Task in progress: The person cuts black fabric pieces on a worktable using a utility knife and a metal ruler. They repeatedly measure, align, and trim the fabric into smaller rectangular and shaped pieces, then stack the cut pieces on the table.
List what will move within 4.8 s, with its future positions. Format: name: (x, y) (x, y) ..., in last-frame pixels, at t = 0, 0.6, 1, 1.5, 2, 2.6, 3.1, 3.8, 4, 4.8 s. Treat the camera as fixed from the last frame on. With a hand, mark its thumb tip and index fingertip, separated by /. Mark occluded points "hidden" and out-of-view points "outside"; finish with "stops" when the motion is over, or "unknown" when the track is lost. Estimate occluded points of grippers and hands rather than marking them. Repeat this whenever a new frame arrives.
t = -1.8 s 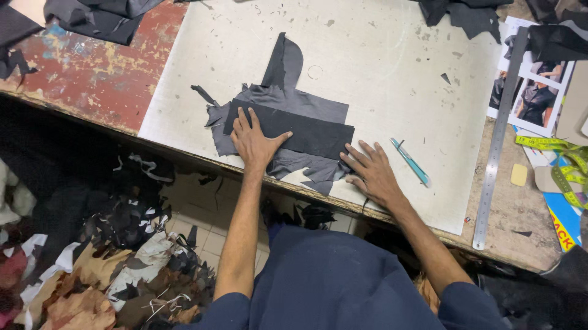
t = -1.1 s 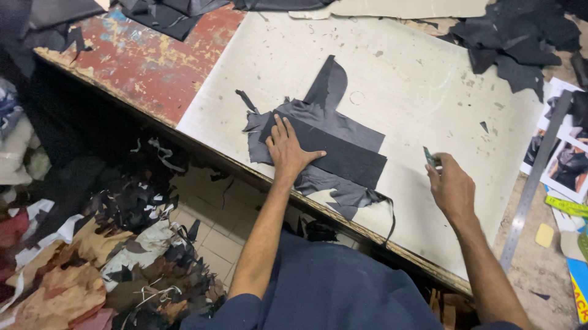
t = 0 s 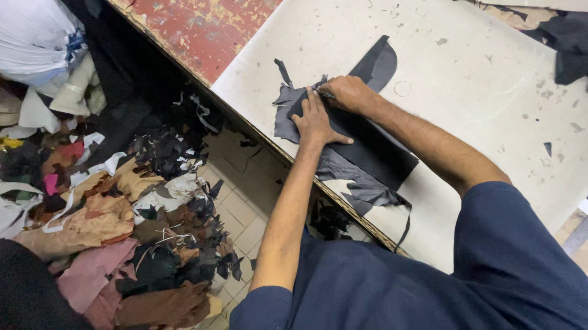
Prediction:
teal utility knife: (324, 92) (405, 141) (418, 143) (390, 147) (298, 119) (318, 133) (425, 202) (342, 161) (308, 123) (293, 138)
matte black rectangular fabric strip: (356, 141) (356, 141) (356, 141) (352, 140) (343, 142) (343, 142) (343, 142) (348, 138) stops
long ragged dark satin offcut: hidden hidden hidden hidden hidden (326, 165) (349, 170) (301, 156) stops
left hand: (351, 145)/(313, 91) (350, 143)/(311, 89) (351, 142)/(310, 84) (314, 109)/(324, 98) (308, 89)/(312, 90) (303, 105)/(306, 91) (305, 110)/(304, 94) (320, 105)/(322, 102) (320, 100)/(326, 104) (326, 100)/(332, 104)
right hand: (325, 100)/(315, 88) (408, 152)/(391, 139) (424, 151)/(418, 149) (389, 152)/(381, 135) (305, 127)/(296, 114) (319, 140)/(309, 129) (436, 207)/(410, 192) (338, 167)/(344, 152) (305, 127)/(313, 114) (287, 138)/(296, 127)

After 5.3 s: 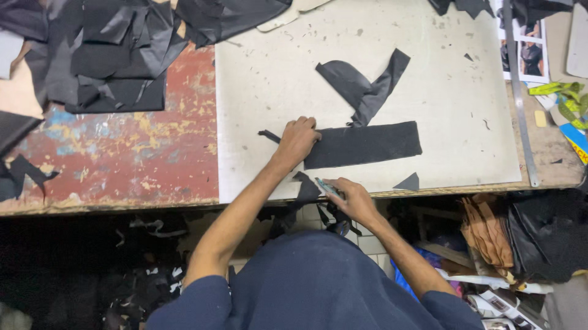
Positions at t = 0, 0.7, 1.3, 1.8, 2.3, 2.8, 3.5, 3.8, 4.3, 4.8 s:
teal utility knife: (329, 188) (394, 168) (445, 152) (445, 152) (443, 135) (423, 123) (471, 138) stops
matte black rectangular fabric strip: (362, 145) (366, 145) (384, 114) (379, 132) (364, 144) (360, 144) (389, 133) (391, 136) (415, 131) (294, 125)
dark satin rectangular fabric panel: hidden (384, 144) (423, 100) (411, 118) (418, 114) (418, 114) (418, 114) (418, 114) (374, 137) (294, 123)
small black rectangular offcut: hidden hidden hidden (427, 128) (427, 128) (419, 131) (410, 135) (407, 137) (466, 103) (466, 103)
left hand: (315, 139)/(318, 138) (316, 145)/(316, 140) (344, 144)/(349, 138) (339, 166)/(351, 150) (411, 138)/(414, 121) (409, 137)/(416, 118) (410, 134)/(417, 112) (408, 131)/(405, 113) (429, 119)/(431, 113) (261, 101)/(244, 94)
right hand: (330, 194)/(327, 178) (423, 138)/(425, 122) (437, 115)/(434, 114) (452, 146)/(451, 130) (439, 139)/(444, 131) (418, 136)/(418, 120) (437, 131)/(449, 118) (425, 130)/(426, 128) (443, 141)/(463, 108) (329, 149)/(327, 144)

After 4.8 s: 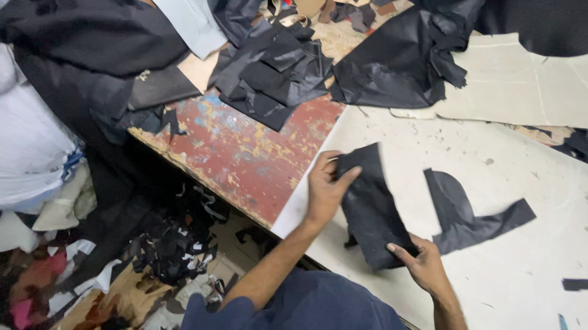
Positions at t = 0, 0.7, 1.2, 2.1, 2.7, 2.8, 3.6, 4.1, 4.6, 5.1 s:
matte black rectangular fabric strip: (372, 206) (289, 149) (279, 165) (278, 162) (275, 161) (275, 161) (278, 164) (271, 146) (252, 140) (252, 141)
dark satin rectangular fabric panel: (375, 213) (282, 133) (313, 134) (307, 135) (308, 133) (304, 134) (317, 138) (303, 121) (262, 135) (257, 137)
folded black fabric piece: (271, 73) (271, 73) (273, 66) (276, 63) (277, 64) (280, 64) (362, 17) (375, 22) (363, 48) (297, 51)
left hand: (357, 175)/(347, 161) (254, 167)/(254, 164) (257, 175)/(255, 171) (258, 173)/(258, 169) (257, 170)/(258, 169) (257, 169)/(258, 168) (258, 171)/(259, 168) (251, 152)/(254, 145) (244, 145)/(242, 133) (235, 141)/(235, 138)
right hand: (391, 246)/(393, 240) (321, 123)/(315, 103) (294, 66)/(294, 52) (271, 89)/(270, 82) (268, 96)/(267, 86) (274, 90)/(274, 84) (382, 15)/(380, 15) (399, 15)/(395, 18) (383, 53)/(382, 58) (293, 64)/(288, 54)

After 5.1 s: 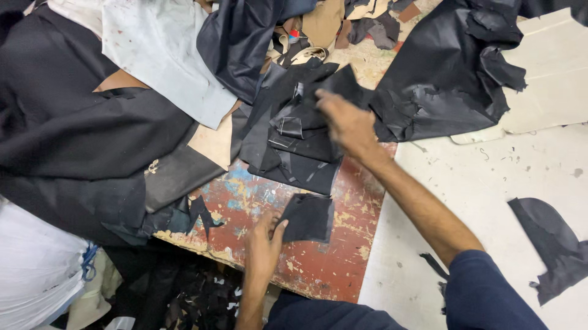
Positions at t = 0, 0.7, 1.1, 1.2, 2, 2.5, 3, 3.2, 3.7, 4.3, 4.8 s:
teal utility knife: hidden hidden outside outside outside outside outside outside outside (586, 329) (578, 323)
matte black rectangular fabric strip: (306, 218) (311, 114) (300, 103) (305, 108) stops
dark satin fabric piece with a rounded flap: (553, 246) (553, 246) (553, 246) (553, 246) (555, 243) (549, 297) (556, 311) (559, 311) (553, 300) (567, 299) (566, 297)
dark satin rectangular fabric panel: (317, 220) (313, 120) (304, 108) (299, 116) hidden hidden hidden hidden hidden hidden hidden
folded black fabric piece: (333, 101) (314, 138) hidden hidden hidden hidden hidden hidden hidden hidden hidden
left hand: (284, 222)/(282, 217) (288, 115)/(274, 101) (323, 142)/(316, 114) (340, 155)/(339, 131) (525, 272)/(519, 269) (495, 293)/(490, 289) outside outside (517, 303)/(523, 278) (525, 321)/(537, 269) (524, 322)/(536, 269)
right hand: (329, 116)/(322, 106) (392, 233)/(390, 219) (449, 312)/(460, 295) (485, 314)/(504, 298) outside outside outside outside outside (553, 315)/(551, 309) (543, 312)/(541, 307)

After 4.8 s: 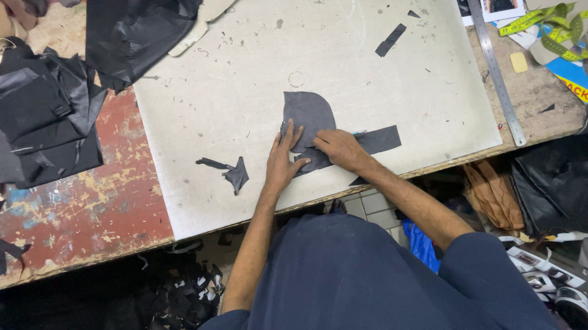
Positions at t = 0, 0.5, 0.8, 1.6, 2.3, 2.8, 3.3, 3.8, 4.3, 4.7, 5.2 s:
teal utility knife: (342, 138) (403, 125) (433, 141) (372, 168) (410, 136) (440, 110) stops
dark satin fabric piece with a rounded flap: (309, 126) (310, 125) (307, 119) (303, 118) (308, 122) (308, 122) (307, 128) (307, 130) (389, 172) (389, 172) hidden
narrow black satin strip: hidden (336, 152) (348, 149) (353, 149) (334, 154) (366, 112) (305, 12) stops
wide ragged black fabric scrap: hidden hidden hidden hidden hidden outside outside outside (413, 83) (415, 108) (288, 171)
slim jagged black fabric scrap: hidden hidden hidden hidden hidden hidden outside outside (378, 47) (387, 93) (387, 93)
left hand: (312, 162)/(291, 119) (310, 163)/(291, 120) (300, 151)/(296, 120) (303, 150)/(307, 127) (376, 140)/(370, 130) (366, 93)/(356, 90) (300, 153)/(295, 147) (295, 139)/(279, 135) (384, 127)/(381, 91) (350, 138)/(350, 135) (241, 156)/(237, 155)
right hand: (320, 146)/(317, 144) (374, 132)/(365, 131) (400, 131)/(397, 127) (367, 166)/(371, 161) (404, 184)/(407, 176) (368, 104)/(368, 87) outside (400, 11)/(400, 7) (421, 109)/(415, 99) (482, 74)/(477, 51) (356, 166)/(358, 172)

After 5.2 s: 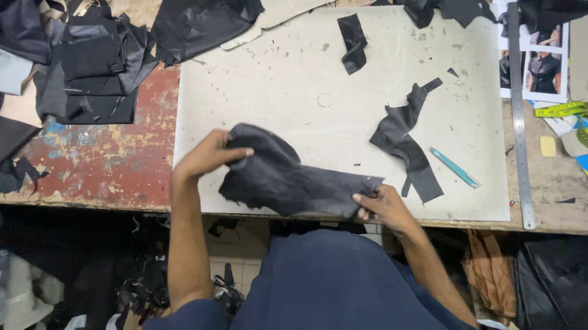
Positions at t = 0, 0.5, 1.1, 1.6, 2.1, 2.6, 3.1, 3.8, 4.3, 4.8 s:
teal utility knife: (455, 168) (455, 168) (451, 162) (486, 157) (528, 183) (523, 177) (527, 193) (393, 246) (410, 222) (311, 100)
long metal ruler: (519, 115) (519, 115) (519, 115) (519, 115) (512, 115) (509, 119) (505, 117) (341, 183) (346, 185) (349, 182)
wide ragged black fabric scrap: (289, 179) (305, 135) (307, 134) (312, 138) stops
left hand: (252, 153)/(250, 151) (334, 138)/(321, 108) (349, 206)/(344, 163) (311, 125)/(295, 99) (309, 126)/(293, 99) (310, 122)/(294, 95) (289, 114)/(283, 98) (323, 146)/(305, 116) (330, 157)/(308, 113) (335, 161)/(308, 107)
right hand: (357, 196)/(357, 203) (343, 185)/(345, 200) (439, 171)/(443, 161) (480, 163)/(493, 156) (520, 173)/(534, 175) (504, 169)/(520, 173) (505, 189)/(506, 190) (380, 246)/(382, 248) (404, 226)/(404, 218) (303, 98)/(304, 86)

